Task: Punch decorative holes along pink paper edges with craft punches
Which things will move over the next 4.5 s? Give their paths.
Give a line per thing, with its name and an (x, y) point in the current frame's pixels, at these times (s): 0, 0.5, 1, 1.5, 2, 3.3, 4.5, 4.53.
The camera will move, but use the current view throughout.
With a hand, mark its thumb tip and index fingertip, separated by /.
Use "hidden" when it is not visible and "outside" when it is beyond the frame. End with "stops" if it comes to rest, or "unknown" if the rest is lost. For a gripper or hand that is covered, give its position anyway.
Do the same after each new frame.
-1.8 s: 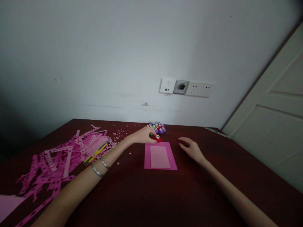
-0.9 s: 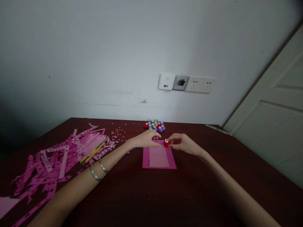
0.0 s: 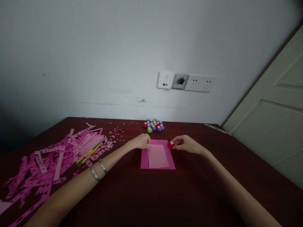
red craft punch: (171, 145) (171, 144) (170, 143) (169, 143) (168, 143) (166, 145) stops
left hand: (150, 150)/(149, 146) (149, 142)/(149, 143) (149, 142)/(149, 141) (149, 143)/(150, 143) (150, 143)/(150, 143) (151, 146)/(151, 145) (155, 144)/(154, 145) (155, 143)/(154, 144)
right hand: (174, 148)/(170, 145) (174, 148)/(170, 144) (172, 146)/(170, 143) (171, 145)/(169, 142) (170, 146)/(168, 143) (169, 148)/(166, 145) stops

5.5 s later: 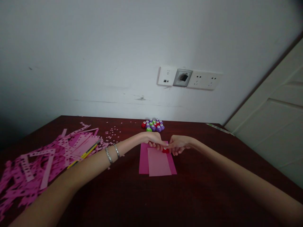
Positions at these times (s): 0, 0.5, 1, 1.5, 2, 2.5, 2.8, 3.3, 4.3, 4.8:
left hand: (170, 147)/(162, 151) (170, 150)/(161, 152) (169, 150)/(161, 153) (167, 152)/(161, 154) (156, 149)/(154, 152) (157, 155)/(154, 154) (157, 155)/(154, 154) (158, 155)/(154, 154) (157, 155)/(153, 154) (155, 144)/(153, 143)
right hand: (163, 148)/(172, 153) (166, 150)/(171, 156) (164, 150)/(168, 155) (162, 148)/(172, 156) (162, 148)/(172, 153) (163, 146)/(171, 149) (167, 147)/(168, 145) (168, 153)/(165, 148) stops

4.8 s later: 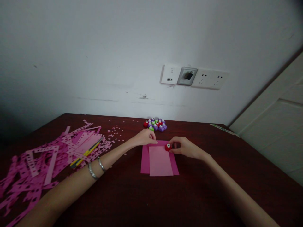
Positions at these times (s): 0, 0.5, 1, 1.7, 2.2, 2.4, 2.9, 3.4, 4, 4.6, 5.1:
left hand: (158, 144)/(155, 142) (158, 148)/(158, 149) (157, 147)/(158, 149) (158, 149)/(157, 150) (159, 159)/(153, 152) (158, 161)/(154, 154) (160, 159)/(154, 153) (166, 148)/(158, 149) (169, 153)/(161, 153) (163, 152)/(162, 152) unknown
right hand: (170, 151)/(168, 148) (170, 151)/(168, 148) (170, 152)/(168, 148) (168, 154)/(166, 150) (170, 154)/(167, 149) (169, 154)/(167, 150) (169, 153)/(167, 149) (169, 146)/(174, 151) (165, 147)/(171, 154) stops

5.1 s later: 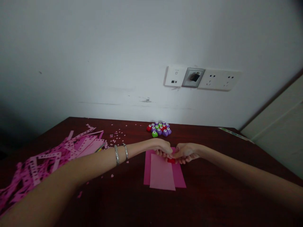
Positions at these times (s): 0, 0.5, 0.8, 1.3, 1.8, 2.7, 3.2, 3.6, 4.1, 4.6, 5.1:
red craft punch: (171, 160) (171, 159) (172, 160) (171, 158) (170, 155) (174, 152) (183, 148) (185, 151) (186, 152) hidden hidden
light pink paper sheet: (162, 173) (162, 173) (162, 173) (162, 173) (162, 170) (161, 168) stops
right hand: (169, 157)/(176, 163) (168, 157)/(177, 163) (167, 156)/(178, 162) (172, 163)/(171, 159) (172, 160)/(170, 156) (177, 157)/(173, 152) (185, 153)/(183, 149) (187, 154)/(186, 152) (188, 152)/(188, 150) (174, 151)/(174, 154) (174, 151)/(175, 155)

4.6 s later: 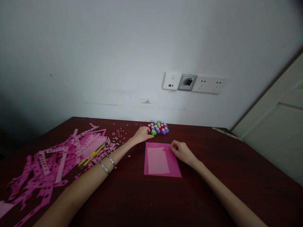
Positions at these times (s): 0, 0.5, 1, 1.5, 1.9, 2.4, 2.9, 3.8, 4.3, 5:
green craft punch: (154, 132) (154, 132) (161, 128) (167, 139) (170, 145) (174, 153) (174, 153) (172, 152) stops
left hand: (154, 136)/(151, 133) (154, 135)/(151, 134) (159, 131)/(158, 129) (166, 142)/(165, 141) (167, 149)/(166, 145) (154, 153)/(153, 147) (152, 152)/(151, 150) (163, 161)/(158, 145) (164, 170)/(158, 151) (164, 171)/(160, 152)
right hand: (171, 146)/(172, 150) (171, 147)/(172, 151) (173, 139)/(172, 141) (172, 143)/(171, 139) (172, 149)/(172, 147) (177, 157)/(176, 154) (177, 157)/(175, 155) (173, 155)/(173, 154) stops

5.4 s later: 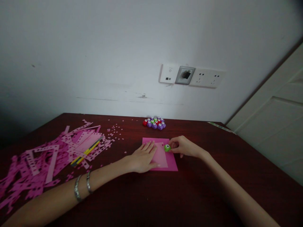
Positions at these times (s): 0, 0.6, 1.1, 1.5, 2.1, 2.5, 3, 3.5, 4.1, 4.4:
right hand: (169, 151)/(168, 149) (170, 151)/(169, 149) (168, 150)/(170, 148) (168, 151)/(168, 149) (166, 151)/(164, 149) (169, 142)/(173, 149) (164, 146)/(172, 153) (164, 148)/(170, 153) stops

